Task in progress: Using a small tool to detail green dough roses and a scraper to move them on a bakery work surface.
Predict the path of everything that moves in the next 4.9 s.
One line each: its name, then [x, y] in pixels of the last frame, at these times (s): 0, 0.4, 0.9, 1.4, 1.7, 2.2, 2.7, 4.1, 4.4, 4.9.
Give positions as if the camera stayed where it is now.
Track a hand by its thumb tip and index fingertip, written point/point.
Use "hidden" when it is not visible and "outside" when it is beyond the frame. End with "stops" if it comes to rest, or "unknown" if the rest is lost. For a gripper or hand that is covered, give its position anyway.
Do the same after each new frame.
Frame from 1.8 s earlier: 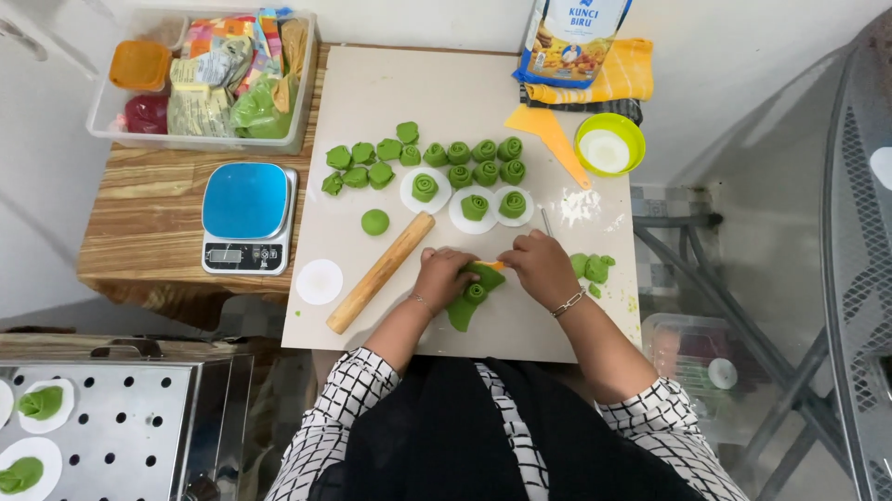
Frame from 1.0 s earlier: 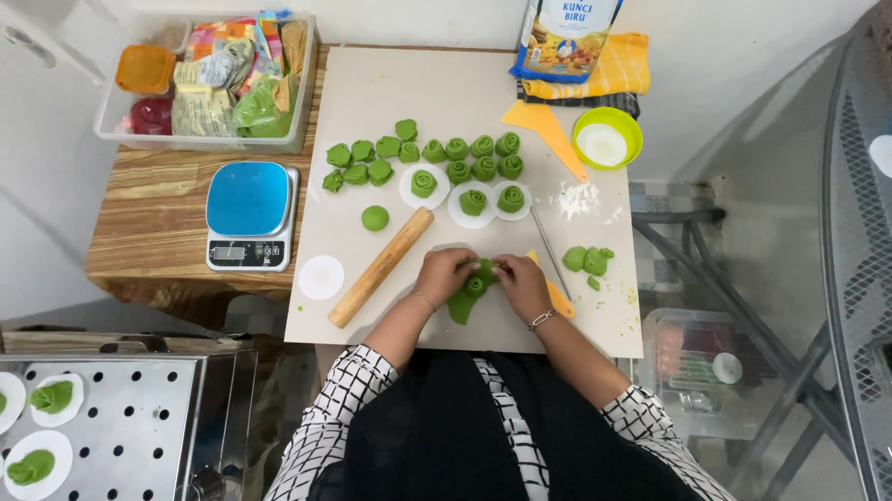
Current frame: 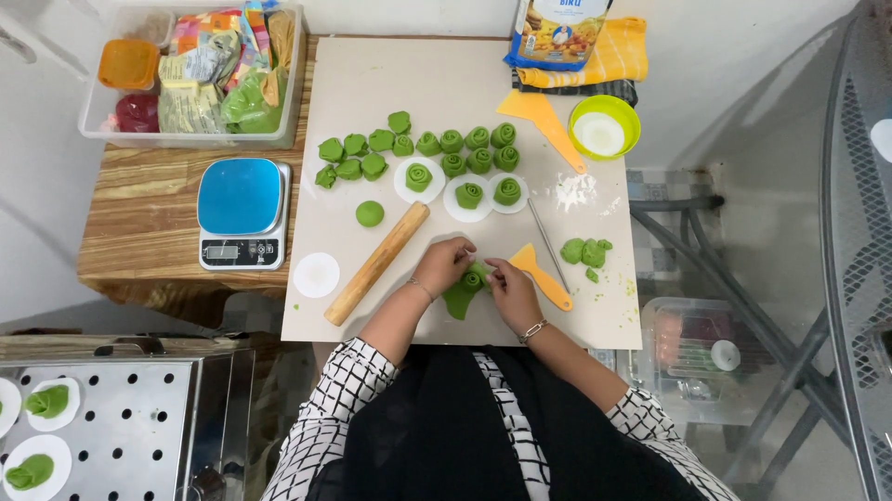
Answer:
left hand: [468, 259]/[472, 251] [463, 268]/[473, 263] [460, 277]/[464, 273] [452, 294]/[466, 262] [462, 286]/[469, 270] [462, 285]/[457, 285] [470, 293]/[458, 290] [473, 288]/[470, 271] [470, 288]/[471, 272] [477, 295]/[471, 267]
right hand: [489, 275]/[486, 262] [483, 285]/[485, 274] [480, 292]/[490, 292] [478, 299]/[488, 299] [477, 301]/[487, 306] [471, 311]/[472, 308] [496, 297]/[492, 288] [480, 287]/[480, 271] stops

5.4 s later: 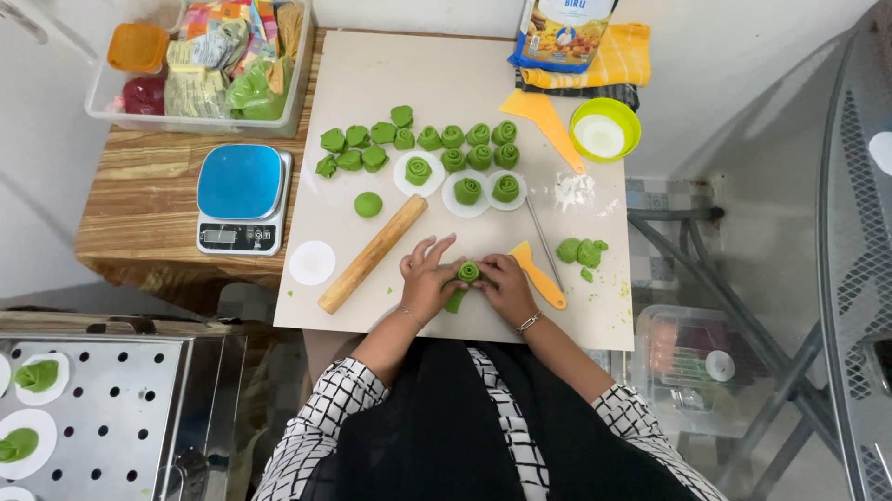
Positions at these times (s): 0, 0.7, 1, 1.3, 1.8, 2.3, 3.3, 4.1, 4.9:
left hand: [465, 285]/[465, 262] [463, 287]/[465, 269] [459, 284]/[465, 271] [460, 283]/[467, 269] [468, 287]/[473, 262] [462, 281]/[466, 264] [465, 287]/[467, 263] [443, 292]/[437, 263] [452, 302]/[427, 261]
right hand: [476, 281]/[474, 265] [480, 281]/[475, 269] [480, 281]/[475, 269] [481, 283]/[476, 270] [476, 283]/[476, 266] [477, 281]/[474, 263] [485, 266]/[481, 256] [544, 260]/[547, 253] [536, 291]/[549, 282]

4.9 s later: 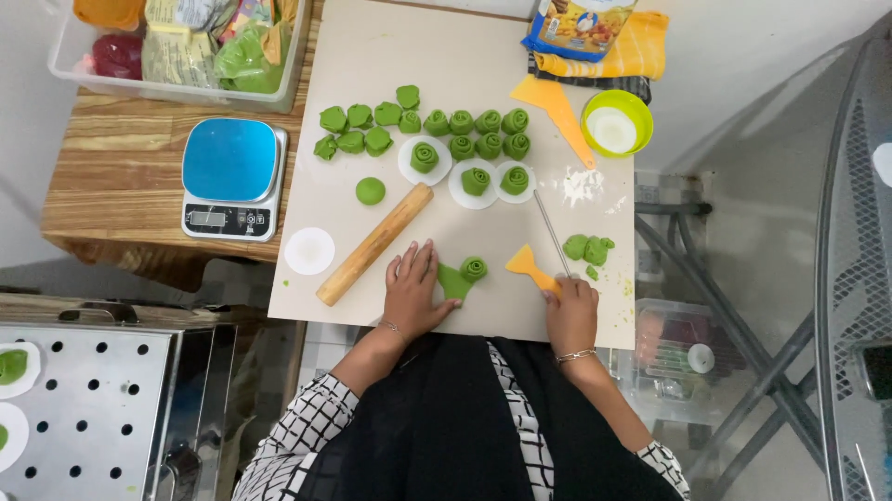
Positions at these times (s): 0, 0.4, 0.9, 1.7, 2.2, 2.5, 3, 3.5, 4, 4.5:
small orange dough scraper: [537, 274] [537, 278] [500, 320] [472, 310] [451, 306] [454, 305] [449, 311] [556, 255] [556, 267] [556, 267]
left hand: [462, 301]/[435, 256] [461, 314]/[453, 276] [452, 333]/[452, 296] [440, 320]/[442, 290] [423, 298]/[429, 281] [417, 275]/[413, 262] [404, 261]/[427, 264] [426, 268]/[446, 268] [439, 268]/[451, 267] [457, 267]/[456, 262]
right hand: [546, 291]/[559, 282] [549, 293]/[554, 295] [517, 331]/[518, 324] [482, 319]/[484, 317] [457, 305]/[461, 305] [465, 305]/[466, 303] [464, 317]/[460, 319] [535, 289]/[558, 279] [473, 296]/[473, 290] [488, 293]/[481, 283]

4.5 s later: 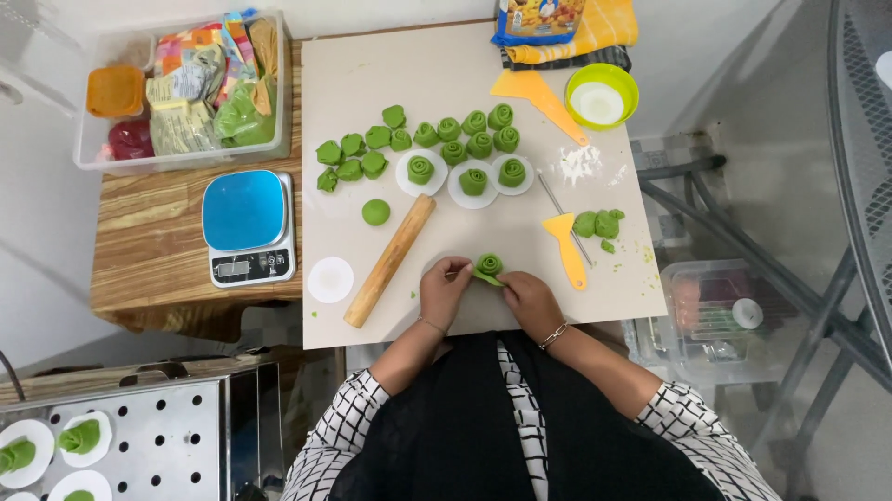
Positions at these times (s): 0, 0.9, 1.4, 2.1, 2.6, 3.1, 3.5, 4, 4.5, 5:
left hand: [470, 266]/[469, 262] [471, 263]/[474, 255] [471, 258]/[476, 249] [480, 250]/[489, 245] [480, 256]/[502, 242] [474, 258]/[495, 250] [489, 279]/[499, 251] [487, 274]/[489, 253] [486, 280]/[490, 256] [482, 274]/[481, 256]
right hand: [505, 285]/[496, 277] [503, 280]/[501, 274] [509, 265]/[507, 261] [506, 265]/[507, 260] [500, 277]/[505, 253] [497, 278]/[506, 259] [495, 276]/[509, 252] [492, 279]/[505, 249] [496, 280]/[502, 252] [502, 281]/[515, 268]

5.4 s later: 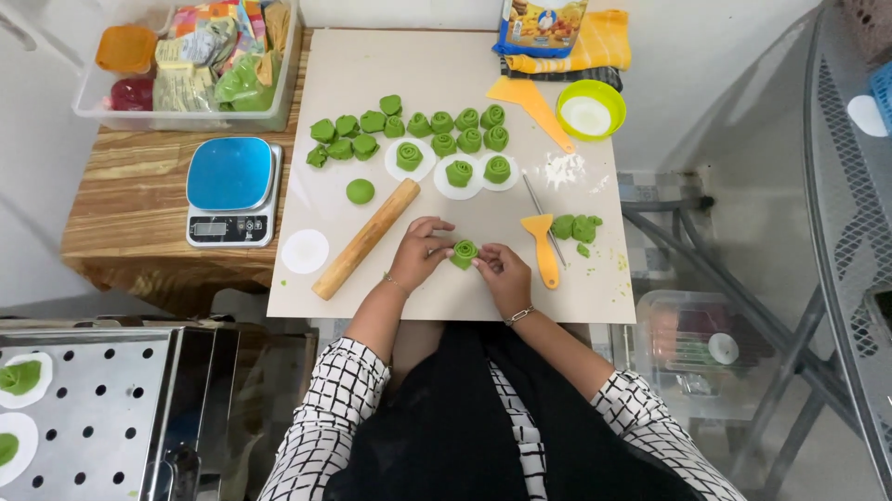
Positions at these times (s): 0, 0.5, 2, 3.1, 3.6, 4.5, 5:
left hand: [454, 251]/[454, 244] [462, 257]/[464, 237] [462, 260]/[460, 237] [461, 260]/[460, 235] [464, 266]/[465, 239] [476, 254]/[471, 243] [476, 256]/[466, 244]
right hand: [473, 262]/[484, 249] [467, 259]/[479, 236] [472, 250]/[471, 232] [485, 256]/[485, 228] [484, 264]/[483, 231] [489, 258]/[491, 231] [536, 243]/[539, 233]

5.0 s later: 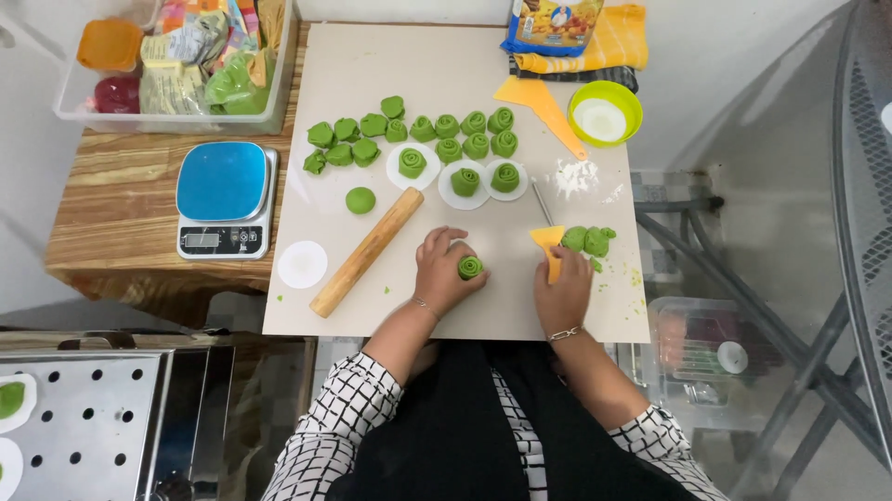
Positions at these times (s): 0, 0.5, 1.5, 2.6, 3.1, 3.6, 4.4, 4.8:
thin metal detailing stick: [551, 223] [545, 227] [529, 206] [526, 214] [521, 221] [512, 224] stops
left hand: [484, 276]/[473, 263] [469, 280]/[450, 253] [478, 268]/[462, 242] stops
right hand: [547, 261]/[551, 251] [577, 265]/[581, 266] [493, 217]/[490, 222] [486, 235]/[489, 234] [482, 236]/[486, 236] [478, 238]/[479, 238] stops

